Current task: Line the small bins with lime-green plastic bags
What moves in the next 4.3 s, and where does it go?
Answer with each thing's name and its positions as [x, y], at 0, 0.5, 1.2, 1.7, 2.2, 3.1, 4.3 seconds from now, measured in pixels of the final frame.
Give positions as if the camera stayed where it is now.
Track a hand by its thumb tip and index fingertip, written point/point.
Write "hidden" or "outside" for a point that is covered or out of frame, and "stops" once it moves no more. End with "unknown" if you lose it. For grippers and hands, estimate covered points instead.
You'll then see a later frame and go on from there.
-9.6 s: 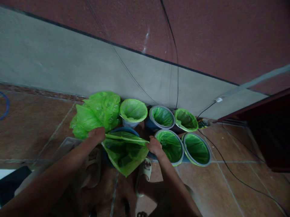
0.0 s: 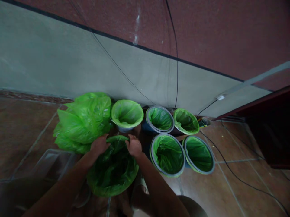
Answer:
lime-green plastic bag: [113, 166] [113, 167] [116, 160] [116, 160] [116, 158] [116, 158] [115, 160]
blue plastic bin: [114, 168] [114, 169] [117, 164] stops
left hand: [108, 143]/[107, 135] [103, 145]/[104, 143] [116, 135]/[115, 131] [114, 137]/[115, 131] [114, 132]/[114, 130] [114, 136]/[108, 129] [110, 132]/[106, 128]

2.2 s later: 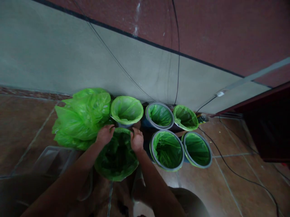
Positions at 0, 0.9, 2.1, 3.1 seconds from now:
left hand: [114, 128]/[114, 126] [114, 133]/[108, 126] [110, 129]/[106, 125] [113, 137]/[114, 128]
right hand: [132, 133]/[133, 129] [136, 141]/[138, 138] [136, 141]/[138, 138] [129, 135]/[129, 134]

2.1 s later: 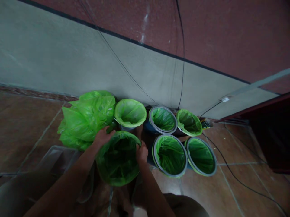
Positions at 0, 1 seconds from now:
left hand: [114, 131]/[110, 127] [117, 139]/[118, 131]
right hand: [139, 144]/[141, 141] [132, 138]/[132, 137]

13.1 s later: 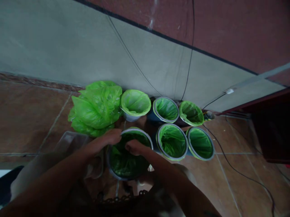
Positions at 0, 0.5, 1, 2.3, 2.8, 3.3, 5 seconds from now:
lime-green plastic bag: [127, 158] [124, 150] [122, 153] stops
grey plastic bin rim ring: [130, 154] [124, 149] [122, 153] stops
blue plastic bin: [128, 160] [124, 154] [122, 157] stops
left hand: [121, 138]/[120, 139] [120, 132]/[123, 124] [117, 133]/[119, 133] unknown
right hand: [125, 147]/[125, 146] [138, 132]/[138, 130] [140, 138]/[140, 138] [135, 134]/[134, 133] [136, 135]/[136, 135] [134, 135]/[134, 135] [141, 139]/[142, 140]

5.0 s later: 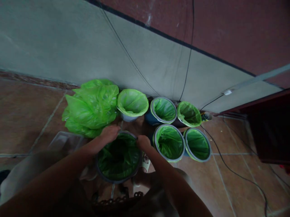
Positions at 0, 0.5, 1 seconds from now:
lime-green plastic bag: [119, 157] [122, 157] [120, 150]
grey plastic bin rim ring: [119, 157] [122, 157] [120, 150]
blue plastic bin: [119, 160] [121, 161] [120, 154]
left hand: [117, 133]/[118, 132] [117, 136]/[117, 136] [112, 134]/[110, 130]

